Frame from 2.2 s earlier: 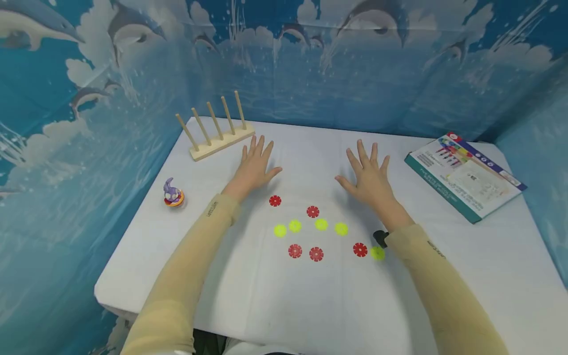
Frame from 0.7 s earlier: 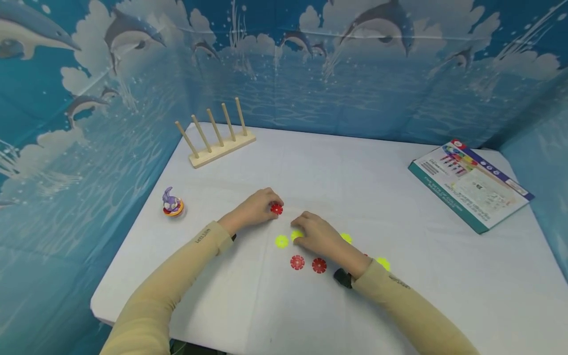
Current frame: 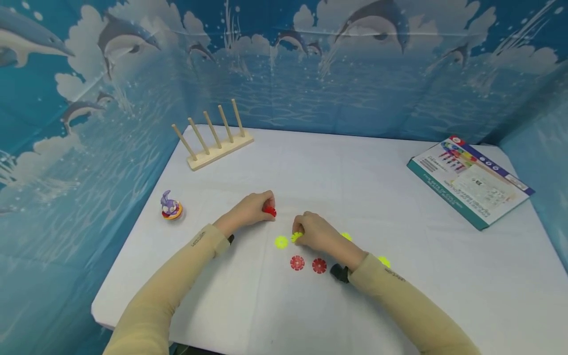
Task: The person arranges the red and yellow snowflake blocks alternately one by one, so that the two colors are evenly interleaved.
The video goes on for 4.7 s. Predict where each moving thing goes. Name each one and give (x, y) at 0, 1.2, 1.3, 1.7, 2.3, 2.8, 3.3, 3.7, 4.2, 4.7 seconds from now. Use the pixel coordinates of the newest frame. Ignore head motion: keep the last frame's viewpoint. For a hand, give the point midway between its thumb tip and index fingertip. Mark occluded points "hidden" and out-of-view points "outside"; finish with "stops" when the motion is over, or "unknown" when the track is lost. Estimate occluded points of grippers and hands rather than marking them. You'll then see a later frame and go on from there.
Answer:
red snowflake block: (270, 211) (255, 198) stops
yellow snowflake block: (296, 237) (267, 200) stops
red snowflake block: (314, 220) (314, 220) (314, 220) (314, 220) (314, 220) (314, 220) (314, 221) (314, 223) (307, 217) (281, 206)
left hand: (282, 214) (266, 199) (266, 199) (267, 199) (273, 198) stops
right hand: (304, 238) (277, 199) (277, 199) (278, 199) (285, 194) (318, 206) (323, 221) (323, 224) (315, 221) (290, 204)

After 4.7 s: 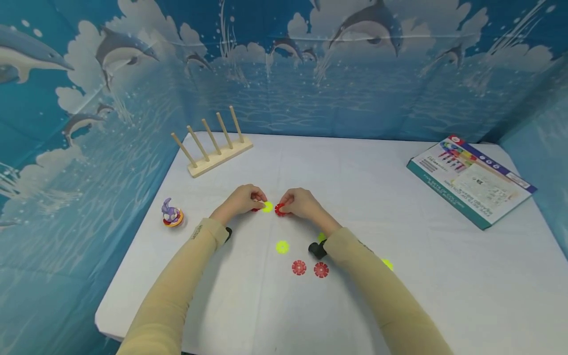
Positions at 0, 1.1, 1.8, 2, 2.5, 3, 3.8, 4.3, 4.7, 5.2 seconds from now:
yellow snowflake block: (282, 248) (282, 248) (282, 248) (282, 248) (282, 248) (282, 246) (282, 248) (294, 211) stops
left hand: (274, 204) (274, 204) (285, 205) stops
right hand: (290, 209) (289, 205) (291, 205) (291, 205) (292, 230) (291, 248) (294, 248) (304, 211) stops

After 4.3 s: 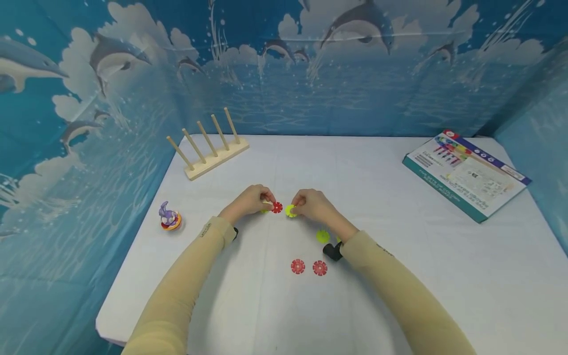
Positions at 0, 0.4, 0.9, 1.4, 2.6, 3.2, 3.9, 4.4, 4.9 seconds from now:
left hand: (282, 206) (282, 206) (282, 206) (282, 206) (294, 205) stops
right hand: (300, 210) (299, 205) (300, 207) (301, 206) (301, 206) (304, 235) (305, 265) stops

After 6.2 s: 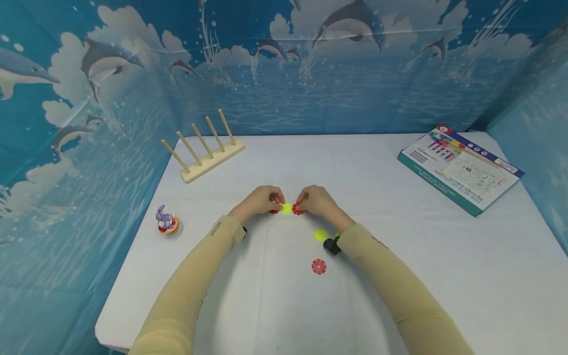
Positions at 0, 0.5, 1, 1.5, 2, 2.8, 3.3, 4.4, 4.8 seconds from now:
yellow snowflake block: (321, 235) (321, 235) (321, 235) (321, 235) (321, 235) (321, 235) (320, 235) (318, 231) (313, 212)
left hand: (291, 207) (292, 207) (292, 207) (296, 205) (303, 207) stops
right hand: (307, 207) (308, 207) (309, 207) (309, 207) (309, 207) (315, 208) (325, 233) (328, 230) (323, 210)

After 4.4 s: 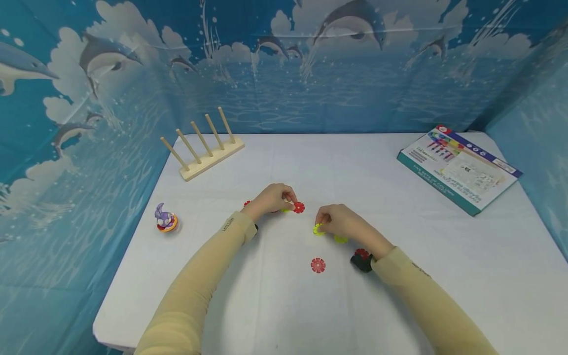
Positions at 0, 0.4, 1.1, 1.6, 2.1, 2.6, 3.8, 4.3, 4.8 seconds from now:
yellow snowflake block: (318, 230) (312, 211) stops
left hand: (303, 206) (303, 206) (304, 206) (304, 206) (304, 205) (313, 206) stops
right hand: (327, 228) (322, 209) (320, 205) (321, 206) (321, 205) (321, 205) (323, 235) (326, 267) (326, 268)

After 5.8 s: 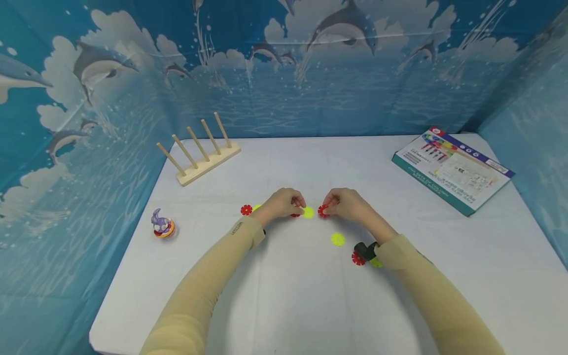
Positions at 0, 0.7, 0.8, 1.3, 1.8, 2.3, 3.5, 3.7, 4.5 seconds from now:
left hand: (312, 211) (312, 211) (312, 211) (313, 211) (313, 209) (327, 210) stops
right hand: (333, 210) (330, 211) (330, 211) (332, 211) (332, 211) (332, 211) (345, 237) (345, 240) (349, 240)

